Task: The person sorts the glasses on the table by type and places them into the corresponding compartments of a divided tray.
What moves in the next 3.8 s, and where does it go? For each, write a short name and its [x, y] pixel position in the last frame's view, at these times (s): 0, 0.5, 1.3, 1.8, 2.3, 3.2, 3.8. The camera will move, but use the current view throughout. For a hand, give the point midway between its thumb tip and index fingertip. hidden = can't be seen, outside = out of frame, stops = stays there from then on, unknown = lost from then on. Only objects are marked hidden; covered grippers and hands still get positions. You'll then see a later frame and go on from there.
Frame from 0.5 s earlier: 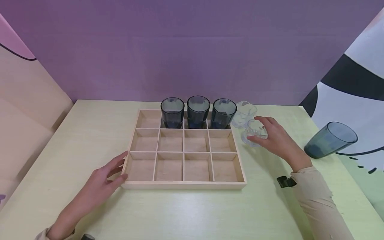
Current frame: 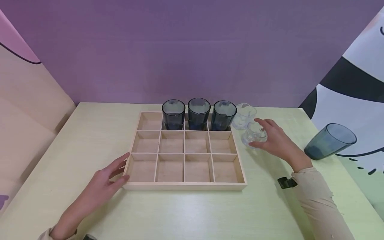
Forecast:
small clear glass cup: [254, 134] [254, 134] [253, 131] [249, 128] [239, 131] [228, 137] [223, 140]
right hand: [257, 131] [256, 131] [254, 128] [251, 125] [242, 129] [231, 133] [226, 140]

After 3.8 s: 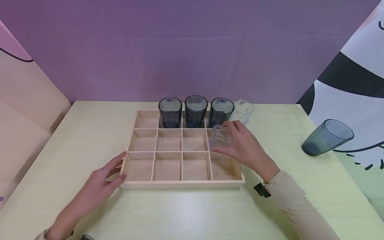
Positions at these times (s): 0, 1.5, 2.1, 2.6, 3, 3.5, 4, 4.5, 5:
right hand: [224, 138] [233, 133] [245, 105] [248, 105] [254, 105] [248, 108] [248, 109] stops

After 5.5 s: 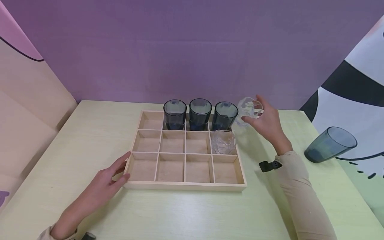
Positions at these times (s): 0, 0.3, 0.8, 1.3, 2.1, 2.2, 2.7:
small clear glass cup: [249, 111] [251, 108] [253, 106] [255, 109] [234, 111] [228, 112] [205, 115]
right hand: [254, 106] [256, 104] [259, 102] [262, 105] [242, 109] [236, 109] [213, 113]

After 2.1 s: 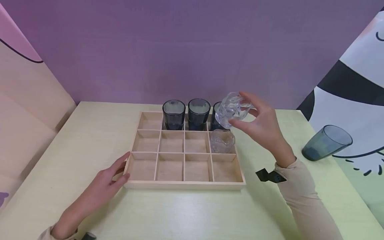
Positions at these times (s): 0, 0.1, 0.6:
small clear glass cup: [232, 110] [226, 111] [204, 115]
right hand: [240, 108] [234, 109] [211, 112]

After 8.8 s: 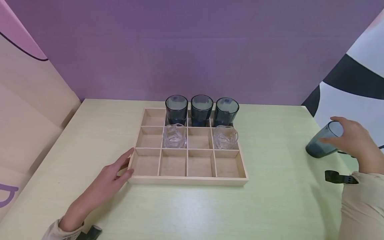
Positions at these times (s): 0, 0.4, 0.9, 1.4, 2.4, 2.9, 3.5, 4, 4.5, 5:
tall dark blue glass tumbler: [329, 140] [331, 141] [331, 140] [326, 138] [298, 128] [285, 128] [269, 126] [252, 126] [226, 132] [209, 145]
right hand: [329, 128] [329, 128] [328, 128] [317, 126] [291, 119] [279, 119] [267, 119] [251, 121] [225, 129] [206, 142]

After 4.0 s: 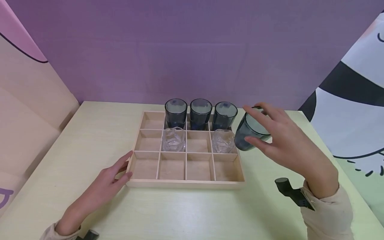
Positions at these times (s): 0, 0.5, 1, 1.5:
tall dark blue glass tumbler: [253, 129] [227, 135] [208, 147] [202, 154]
right hand: [249, 125] [224, 132] [205, 145] [200, 154]

